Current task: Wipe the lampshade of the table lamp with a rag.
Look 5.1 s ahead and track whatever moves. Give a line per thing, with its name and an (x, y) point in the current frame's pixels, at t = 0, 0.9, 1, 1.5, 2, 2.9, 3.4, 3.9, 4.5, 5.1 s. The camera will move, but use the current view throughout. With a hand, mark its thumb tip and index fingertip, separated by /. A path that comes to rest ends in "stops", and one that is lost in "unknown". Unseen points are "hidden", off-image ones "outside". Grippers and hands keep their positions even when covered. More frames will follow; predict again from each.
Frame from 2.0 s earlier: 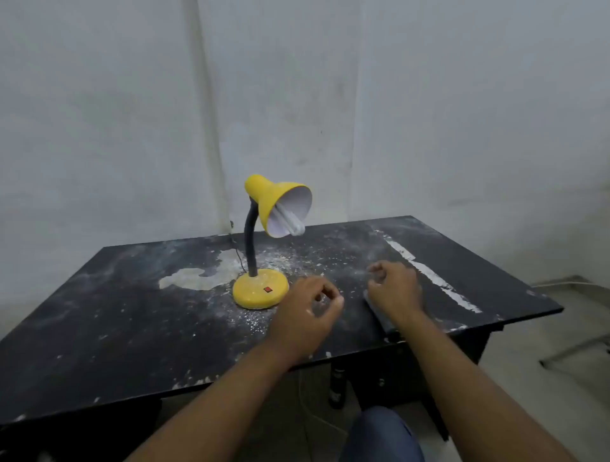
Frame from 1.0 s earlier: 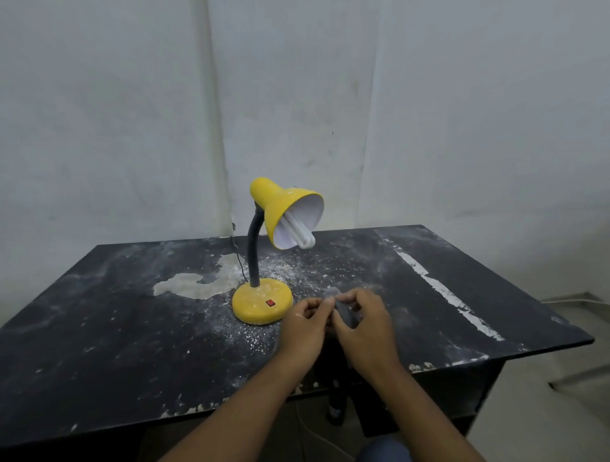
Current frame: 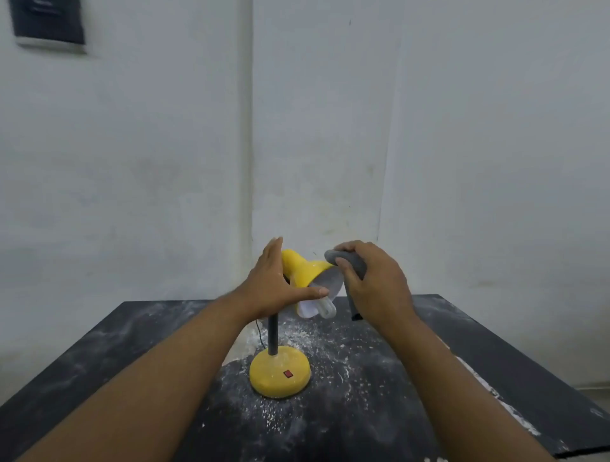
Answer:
grey rag: (350, 267) (348, 270) (343, 270) (348, 272) (347, 274) (343, 273) (335, 268) (330, 265) (330, 265) (322, 271)
left hand: (327, 289)/(281, 236) (330, 293)/(301, 243) (328, 292)/(300, 244) (325, 290)/(297, 244) (322, 290)/(296, 243) (327, 293)/(298, 245) (324, 292)/(297, 245) (326, 295)/(302, 248) stops
right hand: (340, 259)/(336, 251) (344, 264)/(334, 264) (338, 266)/(327, 265) (342, 263)/(332, 261) (338, 265)/(327, 263) (329, 257)/(322, 264) (327, 260)/(318, 264) (323, 257)/(314, 265) (324, 258)/(314, 263) (317, 266)/(307, 266)

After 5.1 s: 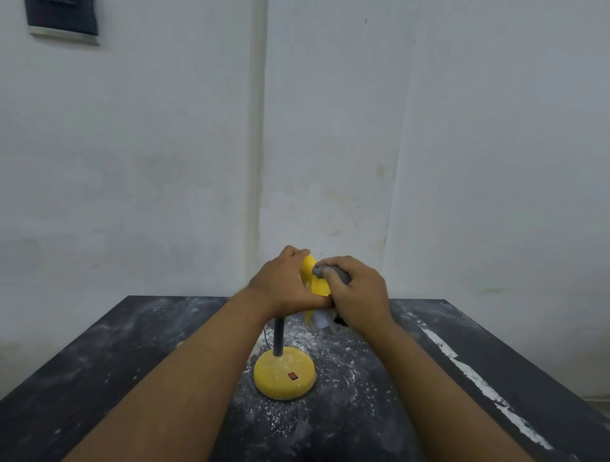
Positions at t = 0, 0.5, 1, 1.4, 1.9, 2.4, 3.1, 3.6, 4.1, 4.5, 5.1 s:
grey rag: (336, 275) (337, 273) (331, 276) (337, 273) (335, 276) (337, 274) (346, 279) (350, 313) (322, 293) (335, 269) (306, 279)
yellow table lamp: (317, 286) (317, 287) (316, 289) (321, 288) (319, 290) (323, 289) (329, 293) (326, 293) (313, 302) (315, 303) (326, 294)
left hand: (334, 299)/(311, 250) (335, 302)/(314, 255) (334, 298)/(313, 256) (337, 303)/(315, 259) (338, 303)/(314, 254) (339, 303)/(315, 254) (347, 310)/(316, 253) (339, 307)/(307, 254) (331, 307)/(309, 261) (307, 275)/(311, 261) (301, 283)/(302, 267)
right hand: (328, 270)/(318, 269) (330, 264)/(320, 268) (325, 268)/(313, 272) (335, 267)/(322, 270) (328, 272)/(317, 274) (334, 270)/(322, 273) (350, 273)/(334, 273) (363, 296)/(350, 286) (322, 284)/(307, 283) (360, 241)/(348, 236) (333, 305)/(326, 272)

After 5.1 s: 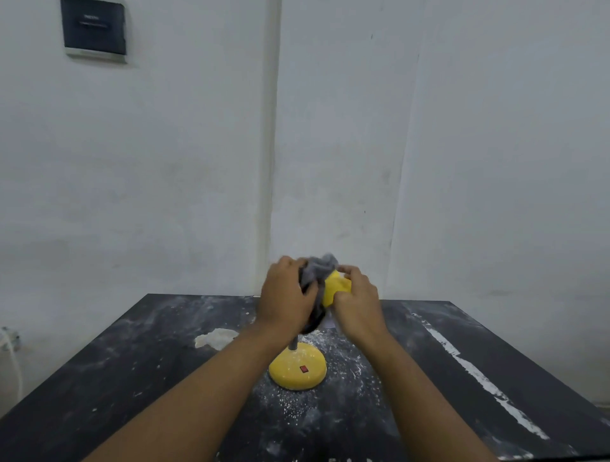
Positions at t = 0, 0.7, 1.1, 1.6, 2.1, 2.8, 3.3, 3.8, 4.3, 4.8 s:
grey rag: (316, 274) (321, 283) (319, 290) (320, 285) (321, 292) (319, 294) (310, 269) (338, 272) (344, 276) (352, 286)
yellow table lamp: (335, 288) (334, 291) (334, 290) (333, 291) (334, 287) (334, 287) (338, 282) (323, 294) (331, 293) (328, 291)
left hand: (312, 278)/(313, 264) (323, 289)/(330, 271) (318, 301)/(322, 274) (317, 290)/(326, 271) (316, 304)/(315, 286) (314, 303)/(314, 286) (305, 273)/(306, 276) (334, 315)/(328, 282) (314, 305)/(323, 287) (335, 291)/(314, 275)
right hand: (341, 297)/(334, 268) (347, 265)/(333, 258) (351, 258)/(331, 257) (352, 253)/(326, 258) (353, 253)/(323, 261) (350, 255)/(322, 262) (317, 258)/(310, 268) (339, 277)/(331, 255) (348, 266)/(333, 265) (358, 276)/(342, 274)

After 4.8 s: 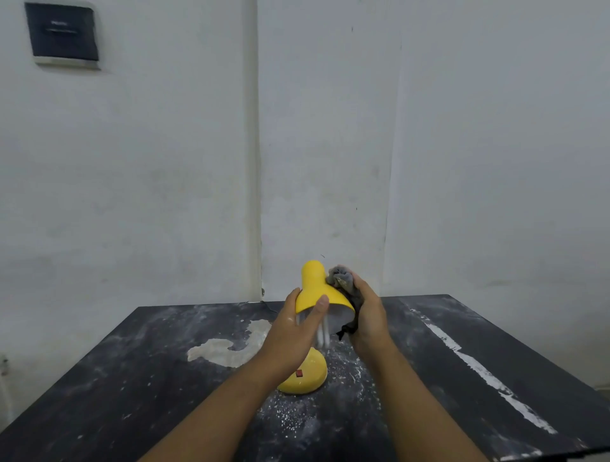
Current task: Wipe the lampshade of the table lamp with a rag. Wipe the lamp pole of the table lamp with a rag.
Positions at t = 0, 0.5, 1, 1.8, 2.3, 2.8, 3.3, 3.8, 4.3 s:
grey rag: (345, 288) (331, 346) (345, 327) (311, 274) (320, 284) (283, 315) (298, 350) (283, 346) (284, 272)
yellow table lamp: (319, 295) (323, 295) (322, 294) (310, 296) (305, 301) (315, 295) (311, 300) (329, 298) (334, 295)
left hand: (326, 296)/(305, 280) (321, 287)/(308, 282) (319, 285)/(306, 285) (321, 288)/(310, 284) (314, 292)/(315, 286) (269, 303)/(267, 307) (296, 302)/(316, 313) (284, 318)/(296, 336) (287, 273)/(284, 261)
right hand: (350, 277)/(334, 276) (338, 305)/(314, 305) (354, 305)/(347, 296) (320, 275)/(305, 261) (323, 287)/(320, 259) (289, 311)/(319, 258) (292, 316)/(301, 283) (304, 320)/(357, 284) (306, 331)/(377, 284)

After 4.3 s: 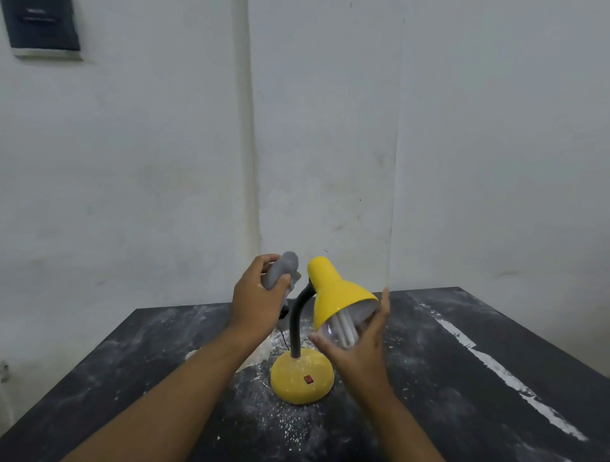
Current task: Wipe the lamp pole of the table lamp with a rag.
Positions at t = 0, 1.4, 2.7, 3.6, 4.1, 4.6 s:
grey rag: (282, 271) (309, 256) (310, 277) (302, 280) (316, 265) (291, 263)
left hand: (286, 272)/(282, 259) (307, 262)/(314, 241) (303, 284)/(313, 260) (299, 285)/(304, 265) (312, 271)/(328, 255) (290, 267)/(302, 252)
right hand: (307, 337)/(385, 282) (301, 383)/(307, 361) stops

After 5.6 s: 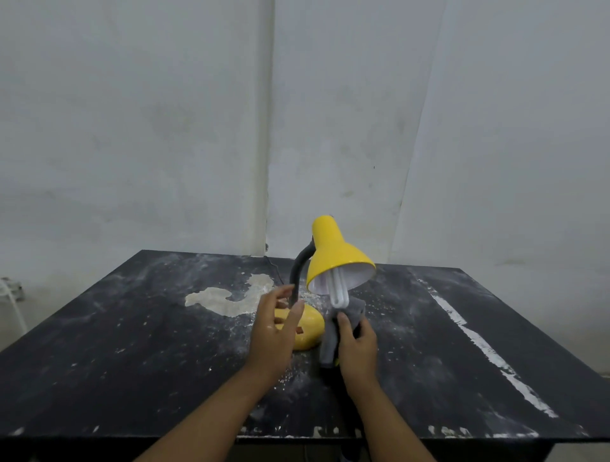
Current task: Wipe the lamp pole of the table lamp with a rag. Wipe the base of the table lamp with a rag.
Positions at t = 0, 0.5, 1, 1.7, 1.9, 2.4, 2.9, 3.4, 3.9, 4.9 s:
grey rag: (341, 327) (391, 253) (344, 219) (353, 239) (349, 233) (327, 295) (333, 220) (326, 210) (329, 306) (366, 282)
yellow table lamp: (335, 258) (336, 247) (312, 246) (321, 248) (319, 245) (321, 247) (317, 247) (320, 245) (323, 248) (323, 250)
left hand: (303, 301)/(298, 286) (341, 271)/(320, 210) (290, 250)/(303, 228) (301, 256)/(310, 236) (304, 250)/(304, 225) (336, 245)/(312, 221) (337, 248)/(308, 227) (337, 245)/(286, 222) (340, 243)/(310, 233) (344, 255)/(306, 233)
right hand: (341, 315)/(336, 317) (383, 247)/(386, 242) (338, 219)/(339, 211) (345, 249)/(340, 241) (345, 246)/(333, 241) (338, 262)/(307, 256) (340, 224)/(329, 222) (328, 209)/(319, 213) (345, 266)/(313, 271) (369, 282)/(362, 290)

